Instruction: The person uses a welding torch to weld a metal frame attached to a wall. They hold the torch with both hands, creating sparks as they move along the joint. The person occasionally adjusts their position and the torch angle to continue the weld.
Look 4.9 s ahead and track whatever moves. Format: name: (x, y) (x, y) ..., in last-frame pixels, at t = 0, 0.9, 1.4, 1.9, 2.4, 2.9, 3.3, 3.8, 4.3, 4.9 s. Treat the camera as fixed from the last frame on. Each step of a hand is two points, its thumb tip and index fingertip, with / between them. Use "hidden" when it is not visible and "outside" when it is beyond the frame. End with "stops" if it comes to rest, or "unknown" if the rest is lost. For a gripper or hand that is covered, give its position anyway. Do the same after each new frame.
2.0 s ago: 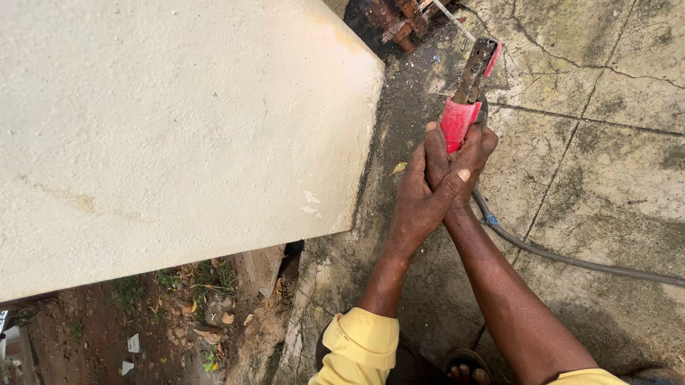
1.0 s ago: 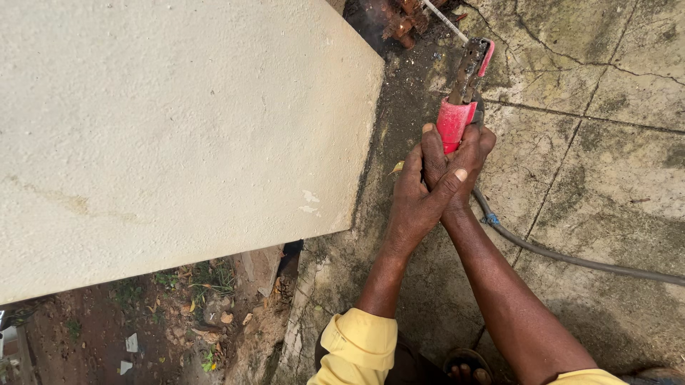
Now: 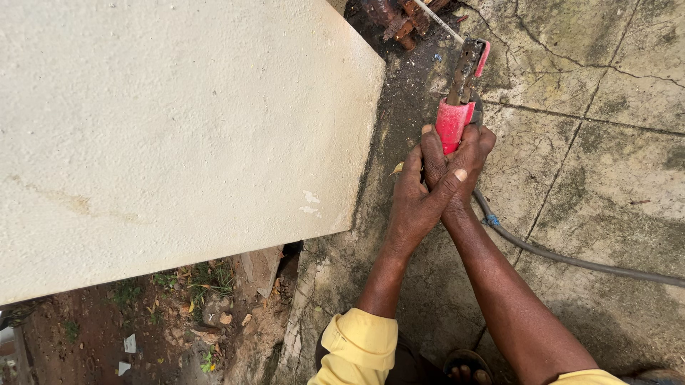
red welding electrode holder: (457, 105) (459, 101) (518, 129) (537, 140) (558, 153) (530, 79) (485, 75) (441, 78) (434, 67) (426, 71)
left hand: (460, 176)/(432, 139) (463, 173)/(437, 136) (442, 150)/(449, 116) (215, 190)/(196, 189) (211, 194)/(207, 187) (215, 176)/(213, 168) (266, 146)/(259, 134) (450, 131)/(409, 84) (434, 111)/(403, 79) (427, 110)/(396, 74)
right hand: (428, 133)/(456, 132) (436, 128)/(459, 132) (529, 138)/(528, 117) (555, 161)/(568, 141) (572, 203)/(589, 171) (485, 147)/(535, 114) (446, 105)/(491, 63) (414, 109)/(431, 96) (412, 101)/(434, 85) (402, 103)/(435, 86)

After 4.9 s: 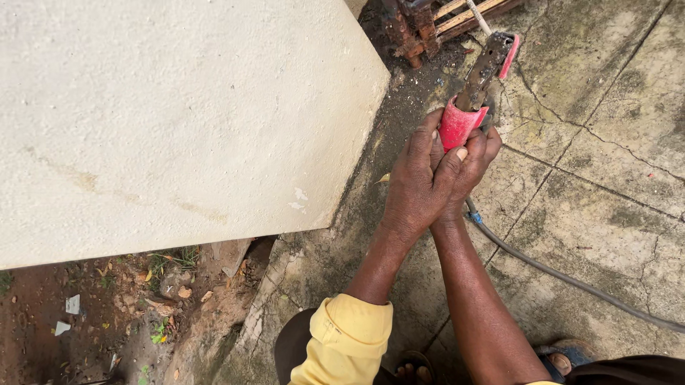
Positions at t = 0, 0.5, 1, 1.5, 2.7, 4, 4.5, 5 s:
red welding electrode holder: (466, 112) (464, 119) (468, 123) (466, 121) (466, 126) (469, 107) stops
right hand: (433, 135)/(465, 126) (433, 141)/(462, 134) (437, 144)/(465, 136) (434, 144)/(464, 136) (434, 148)/(463, 141) (431, 137)/(459, 125) stops

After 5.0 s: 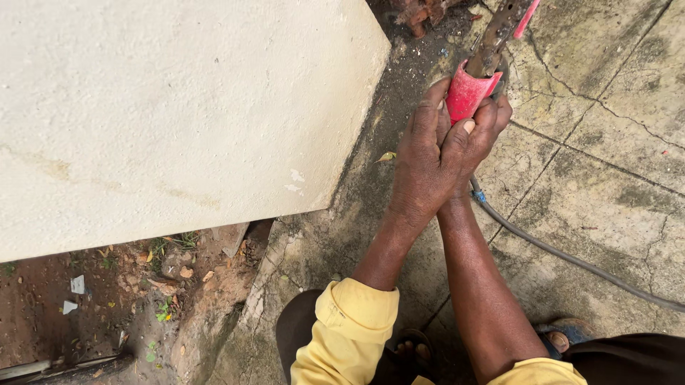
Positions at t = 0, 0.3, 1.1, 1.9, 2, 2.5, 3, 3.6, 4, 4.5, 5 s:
red welding electrode holder: (475, 79) (473, 87) (473, 87) (480, 92) (478, 89) (473, 89) (473, 90) (540, 55) (498, 69) outside (564, 3)
left hand: (469, 125)/(446, 81) (468, 126)/(446, 86) (467, 128)/(445, 86) (471, 131)/(450, 88) (471, 129)/(450, 86) (468, 130)/(444, 89) (471, 129)/(443, 83) (335, 128)/(318, 105) (253, 128)/(239, 113) (264, 125)/(242, 111) (269, 124)/(246, 109)
right hand: (440, 109)/(471, 98) (438, 114)/(473, 100) (444, 116)/(469, 108) (448, 115)/(476, 105) (444, 115)/(475, 106) (443, 114)/(474, 107) (453, 108)/(479, 96) (503, 89)/(553, 58) (487, 93)/(506, 87) (627, 27)/(633, 21) (561, 43)/(557, 10)

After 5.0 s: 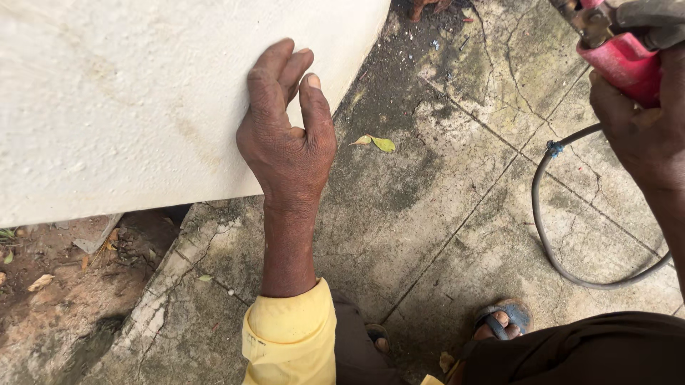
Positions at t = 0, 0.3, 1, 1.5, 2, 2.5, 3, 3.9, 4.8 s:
red welding electrode holder: (619, 56) (618, 59) (621, 55) (625, 51) (627, 49) (630, 45) (619, 47) (634, 46) (631, 40)
right hand: (601, 87)/(613, 59) (613, 76)/(651, 40) (611, 78)/(661, 51) (617, 80)/(672, 51) (619, 75)/(677, 49) (624, 81)/(678, 53) (609, 75)/(659, 46) (626, 77)/(679, 56) (619, 72)/(678, 43)

